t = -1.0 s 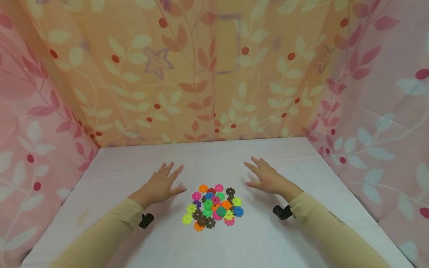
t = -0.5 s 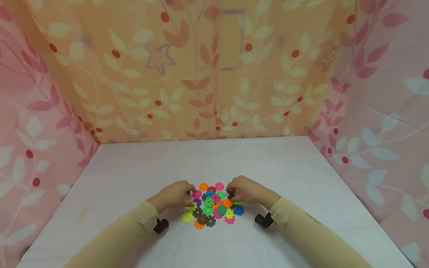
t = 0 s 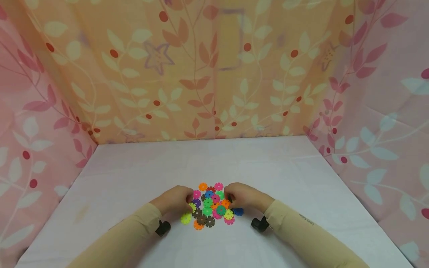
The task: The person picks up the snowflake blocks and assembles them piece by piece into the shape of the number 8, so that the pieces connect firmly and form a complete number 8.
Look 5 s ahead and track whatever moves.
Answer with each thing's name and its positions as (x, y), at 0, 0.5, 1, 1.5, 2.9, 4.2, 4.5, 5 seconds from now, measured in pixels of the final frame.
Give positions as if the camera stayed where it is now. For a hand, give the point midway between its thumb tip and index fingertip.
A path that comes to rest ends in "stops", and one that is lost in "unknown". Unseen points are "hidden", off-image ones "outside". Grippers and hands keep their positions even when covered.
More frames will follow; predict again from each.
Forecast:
yellow snowflake block: (192, 207) (193, 205) (204, 194) (206, 190) (209, 187) (204, 192) stops
orange snowflake block: (226, 203) (227, 204) (216, 190) (213, 188) (216, 185) (203, 186) stops
left hand: (189, 209) (192, 207) (202, 197) (204, 192) (208, 187) (206, 190) (205, 191) (202, 194)
right hand: (226, 206) (227, 207) (218, 194) (216, 192) (215, 187) (237, 198) stops

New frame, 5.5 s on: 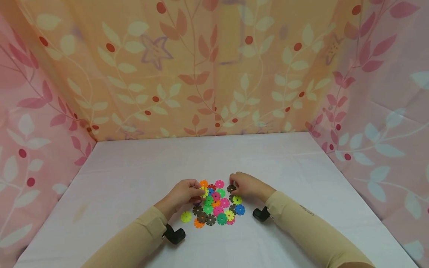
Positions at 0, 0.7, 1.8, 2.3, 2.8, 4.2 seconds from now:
yellow snowflake block: (204, 192) (208, 186) (210, 184) (209, 181) (207, 185) (206, 189)
orange snowflake block: (204, 185) (206, 180) (204, 179) (206, 174) (207, 175) (209, 183)
brown snowflake block: (232, 188) (217, 187) (217, 185) (217, 184) hidden hidden
left hand: (202, 192) (206, 189) (208, 188) (209, 182) (209, 179) (210, 188)
right hand: (230, 191) (219, 190) (215, 189) (214, 188) (214, 188) (215, 182)

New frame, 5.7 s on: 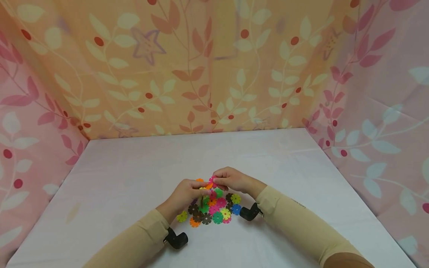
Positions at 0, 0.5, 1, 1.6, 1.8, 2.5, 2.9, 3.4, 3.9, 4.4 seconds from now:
yellow snowflake block: (204, 194) (204, 196) (201, 199) stops
orange snowflake block: (207, 187) (205, 189) (203, 191) stops
pink snowflake block: (212, 182) (213, 181) (206, 185) (202, 183) (202, 182) (202, 183) (203, 186) (206, 185) stops
green snowflake block: (219, 193) (219, 193) (219, 193) (215, 183) (212, 180) stops
left hand: (210, 191) (212, 189) (204, 188) stops

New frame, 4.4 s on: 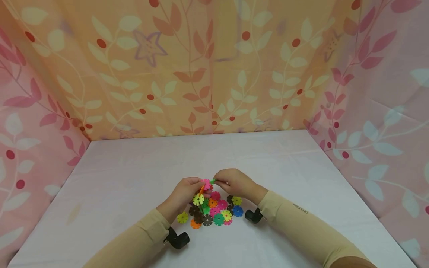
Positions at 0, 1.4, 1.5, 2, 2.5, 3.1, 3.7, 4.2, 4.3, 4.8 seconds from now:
yellow snowflake block: (198, 199) (199, 210) (197, 211) (199, 213) (199, 212) (199, 212) (200, 212) (201, 209) (199, 211) (197, 211)
orange snowflake block: (202, 191) (198, 202) stops
pink snowflake block: (207, 185) (198, 196) (196, 197) (195, 200) (193, 199) (193, 199) (195, 198) stops
green snowflake block: (213, 182) hidden hidden hidden hidden hidden (200, 188) stops
orange snowflake block: (212, 203) (212, 203) (212, 203) hidden hidden (219, 203) (215, 187) (208, 181) stops
left hand: (206, 186) (203, 190) (201, 190) (199, 190) (200, 190) (199, 191) (200, 191) (204, 191) stops
right hand: (213, 185) (213, 199) (212, 203) (212, 207) (213, 209) (215, 208) (214, 191) (208, 183) stops

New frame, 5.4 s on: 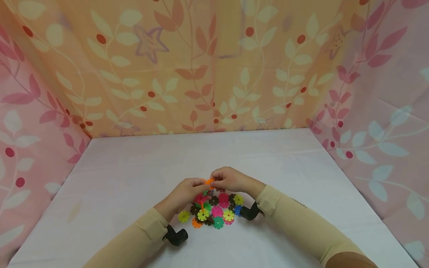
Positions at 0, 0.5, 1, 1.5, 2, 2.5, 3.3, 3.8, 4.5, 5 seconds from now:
orange snowflake block: (202, 206) (192, 206) (196, 207) (200, 209) (199, 209) (199, 211) (199, 215) stops
pink snowflake block: (200, 199) (189, 197) (192, 200) (195, 200) (194, 201) (196, 203) (194, 208) stops
green snowflake block: (197, 189) (191, 189) (194, 193) (198, 192) (198, 192) (198, 193) (195, 200) (191, 200) (192, 200) (194, 200)
orange snowflake block: (210, 182) (194, 182) (198, 184) (201, 184) (202, 185) (202, 186) (199, 194) (191, 192) (195, 194) (198, 194)
brown snowflake block: (214, 200) (214, 195) (212, 188) (208, 180) (208, 180) (208, 181) (202, 184) hidden hidden hidden
left hand: (210, 191) (193, 188) (196, 188) (201, 186) (202, 186) (203, 187) (202, 191) (197, 185) (202, 189) (203, 189)
right hand: (210, 188) (212, 202) (210, 196) (207, 184) (207, 183) (207, 185) (202, 185) (209, 189) (211, 181) (210, 183)

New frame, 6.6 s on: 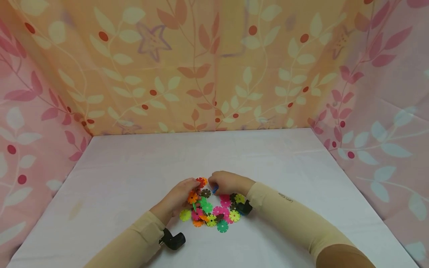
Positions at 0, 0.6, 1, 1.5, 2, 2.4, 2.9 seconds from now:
blue snowflake block: (215, 189) (211, 180) stops
right hand: (212, 194) (210, 184) stops

